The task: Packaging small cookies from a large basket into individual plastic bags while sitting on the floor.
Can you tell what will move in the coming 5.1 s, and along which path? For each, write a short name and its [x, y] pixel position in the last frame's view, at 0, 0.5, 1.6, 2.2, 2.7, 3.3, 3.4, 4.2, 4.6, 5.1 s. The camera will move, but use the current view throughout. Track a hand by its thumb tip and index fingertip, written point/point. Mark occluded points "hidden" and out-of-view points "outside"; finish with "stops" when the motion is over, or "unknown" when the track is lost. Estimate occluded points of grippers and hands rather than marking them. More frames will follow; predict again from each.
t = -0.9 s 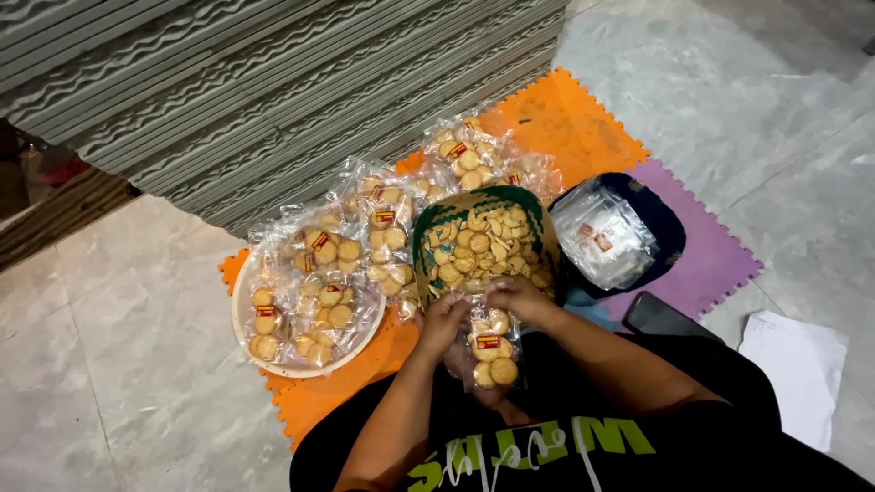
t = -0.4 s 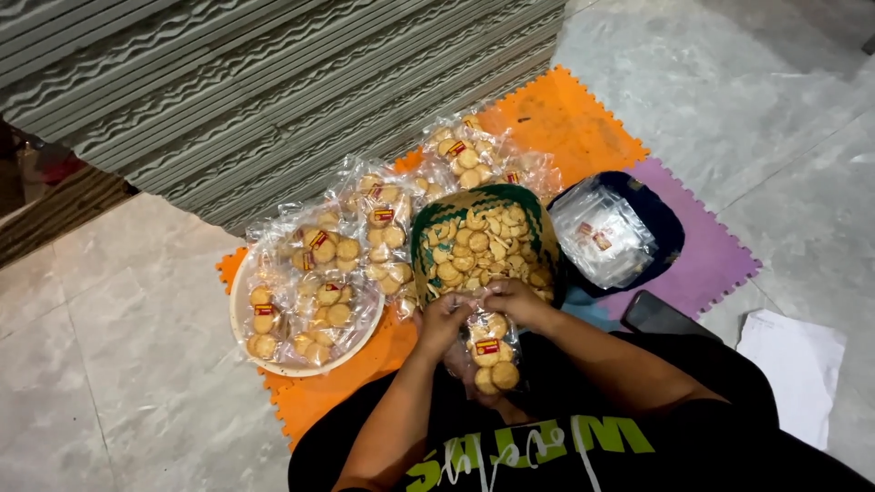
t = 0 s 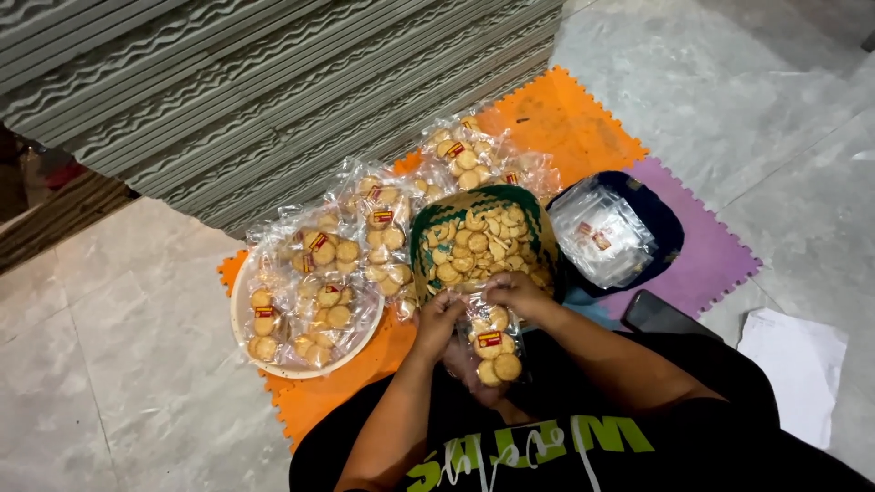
left hand: [467, 300]/[469, 302] [462, 296]/[465, 300] [460, 296]/[459, 297] [471, 291]/[458, 291] [468, 297]/[468, 298] [461, 292]/[428, 304] [460, 290]/[426, 305] [472, 297]/[469, 298] [461, 303]/[458, 305] [464, 298]/[428, 305]

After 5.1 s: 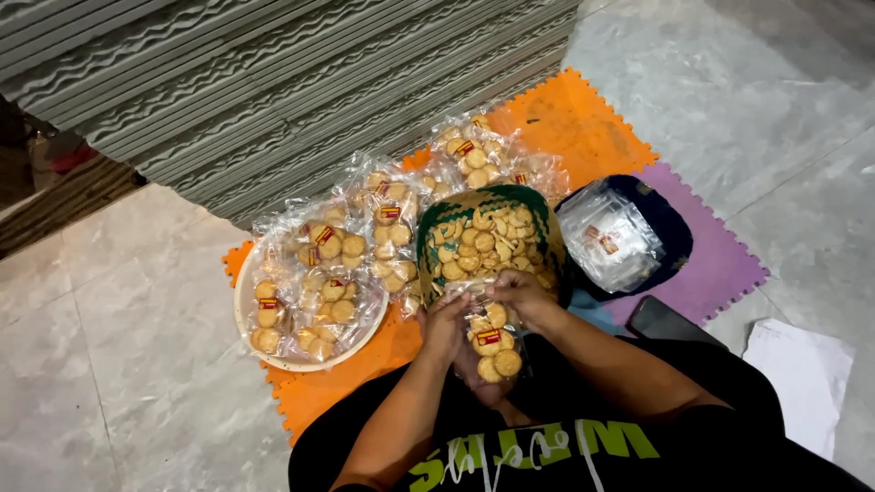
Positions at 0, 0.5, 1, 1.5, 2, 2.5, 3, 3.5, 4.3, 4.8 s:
left hand: [469, 295]/[432, 301] [458, 289]/[437, 291] [468, 289]/[442, 296] [466, 285]/[437, 295] [468, 288]/[443, 295] [468, 289]/[438, 294] [466, 294]/[461, 297] [460, 291]/[460, 291] [476, 299]/[474, 298] [476, 300]/[476, 301]
right hand: [487, 293]/[499, 294] [494, 276]/[491, 277] [483, 284]/[484, 284] [479, 290]/[484, 292] [477, 289]/[481, 293] [483, 292]/[486, 292] [493, 284]/[495, 282] [485, 283]/[487, 284] [478, 295]/[482, 291] [479, 299]/[489, 297]

